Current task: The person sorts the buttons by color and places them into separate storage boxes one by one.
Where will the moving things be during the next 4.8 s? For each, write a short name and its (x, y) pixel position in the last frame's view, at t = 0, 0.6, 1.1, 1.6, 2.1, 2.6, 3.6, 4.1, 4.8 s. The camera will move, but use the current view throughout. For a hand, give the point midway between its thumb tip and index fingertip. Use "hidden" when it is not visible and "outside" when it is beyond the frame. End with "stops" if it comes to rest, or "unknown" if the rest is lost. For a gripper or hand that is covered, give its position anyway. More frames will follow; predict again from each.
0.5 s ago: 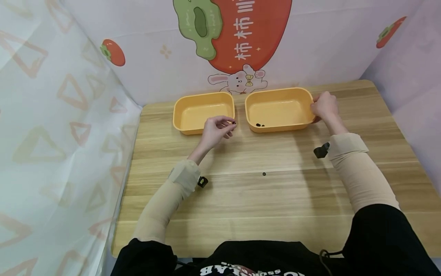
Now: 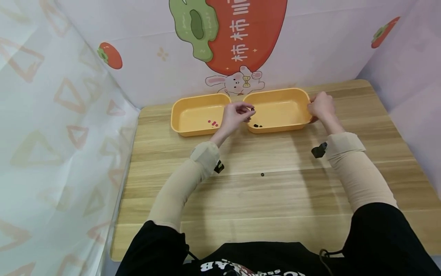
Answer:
small black button: (252, 110) (267, 104) (268, 109) (269, 114) stops
small black button: (263, 175) (263, 175) (263, 175) (263, 175) (263, 175) (263, 173) (263, 173) (253, 162) (240, 142)
left hand: (255, 109) (269, 104) (270, 111) (264, 143) (263, 170) (265, 173) (264, 174) (254, 164) (240, 142)

